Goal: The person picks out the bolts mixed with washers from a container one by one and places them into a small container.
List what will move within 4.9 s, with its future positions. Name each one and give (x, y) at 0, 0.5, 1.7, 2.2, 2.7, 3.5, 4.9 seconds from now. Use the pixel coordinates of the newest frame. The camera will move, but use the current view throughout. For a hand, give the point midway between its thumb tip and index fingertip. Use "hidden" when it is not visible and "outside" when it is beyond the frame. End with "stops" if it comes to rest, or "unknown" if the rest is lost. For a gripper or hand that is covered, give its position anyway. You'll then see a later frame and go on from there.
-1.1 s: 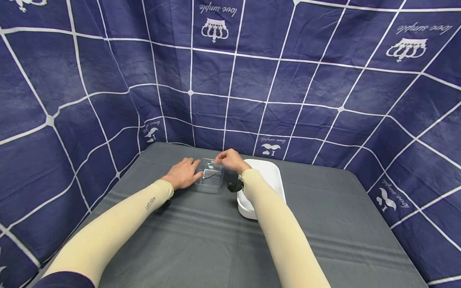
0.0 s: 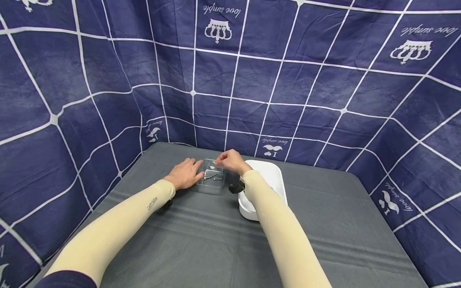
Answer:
left hand: (199, 167) (199, 168) (218, 167) (226, 169) (231, 171) (238, 174) (242, 174)
right hand: (213, 165) (221, 164) (241, 168) (246, 170) (248, 173) (251, 176) (247, 180)

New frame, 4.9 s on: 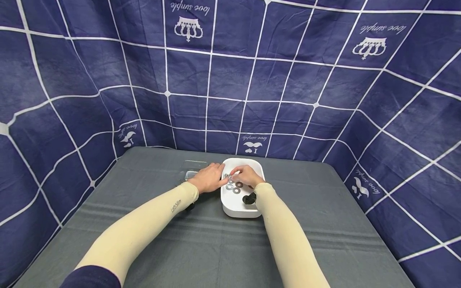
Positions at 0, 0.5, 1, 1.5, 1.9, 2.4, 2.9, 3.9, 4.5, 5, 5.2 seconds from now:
small silver bolt: hidden hidden hidden hidden hidden hidden (229, 179) (229, 178) (229, 175) (226, 172) (226, 169)
left hand: (223, 173) (223, 173) (223, 173) (223, 172) (223, 172) (223, 172) (223, 172) (222, 173) (221, 173) (210, 169) (204, 168)

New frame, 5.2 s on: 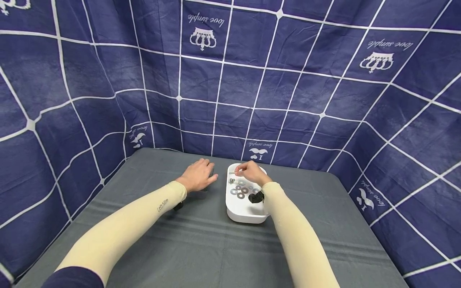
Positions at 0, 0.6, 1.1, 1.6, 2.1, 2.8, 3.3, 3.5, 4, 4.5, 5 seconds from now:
small silver bolt: (232, 174) (227, 167) (220, 166) (212, 166) (207, 167) (202, 170) (202, 175) (203, 192) stops
left hand: (211, 171) (199, 169) (189, 169) (185, 170) (185, 172) (185, 173) (186, 173) (185, 173) (186, 173) (188, 172) (191, 172)
right hand: (233, 175) (228, 169) (220, 168) (212, 168) (207, 168) (201, 171) (199, 173) (200, 173) (207, 174) (217, 173) (223, 172)

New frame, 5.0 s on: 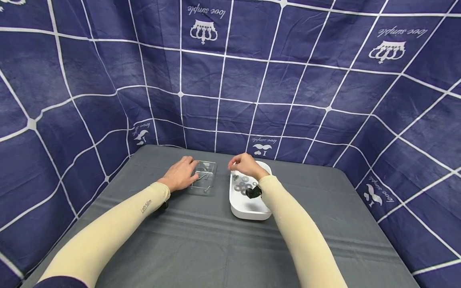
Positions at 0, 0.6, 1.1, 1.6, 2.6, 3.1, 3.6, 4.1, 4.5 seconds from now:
left hand: (194, 169) (203, 170) (212, 170) (219, 170) (232, 174) stops
right hand: (226, 169) (235, 170) (239, 172) (241, 173) (241, 173) (239, 175) (237, 176) stops

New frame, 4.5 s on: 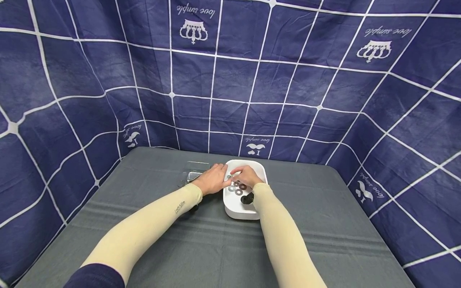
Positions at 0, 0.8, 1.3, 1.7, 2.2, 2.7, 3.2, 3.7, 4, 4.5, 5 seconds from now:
small silver bolt: hidden hidden hidden (231, 178) (231, 178) (232, 178) (232, 175) (232, 172) (231, 169) (227, 165) (222, 164)
left hand: (226, 176) (226, 176) (226, 175) (225, 176) (225, 176) (225, 175) (224, 176) (224, 175) (222, 174) (216, 172) (208, 171)
right hand: (228, 178) (228, 178) (229, 180) (229, 180) (229, 180) (231, 180) (230, 176) (231, 173) (230, 170) (226, 166) (221, 165)

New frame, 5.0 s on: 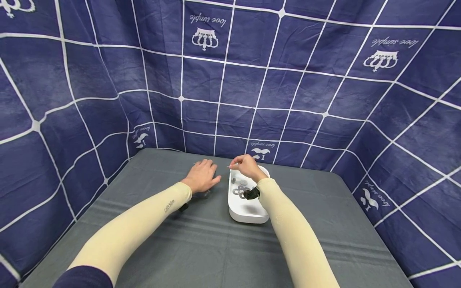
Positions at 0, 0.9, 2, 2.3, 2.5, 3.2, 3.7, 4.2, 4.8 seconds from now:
small silver bolt: (228, 166) (216, 166) (205, 167) (203, 168) (201, 169) (203, 171) hidden hidden hidden
left hand: (214, 173) (200, 170) (188, 171) (189, 172) (189, 172) (188, 172) (189, 172) (189, 172) (197, 172)
right hand: (227, 168) (216, 167) (203, 167) (201, 168) (200, 169) (201, 169) (210, 169) (218, 169) (227, 170)

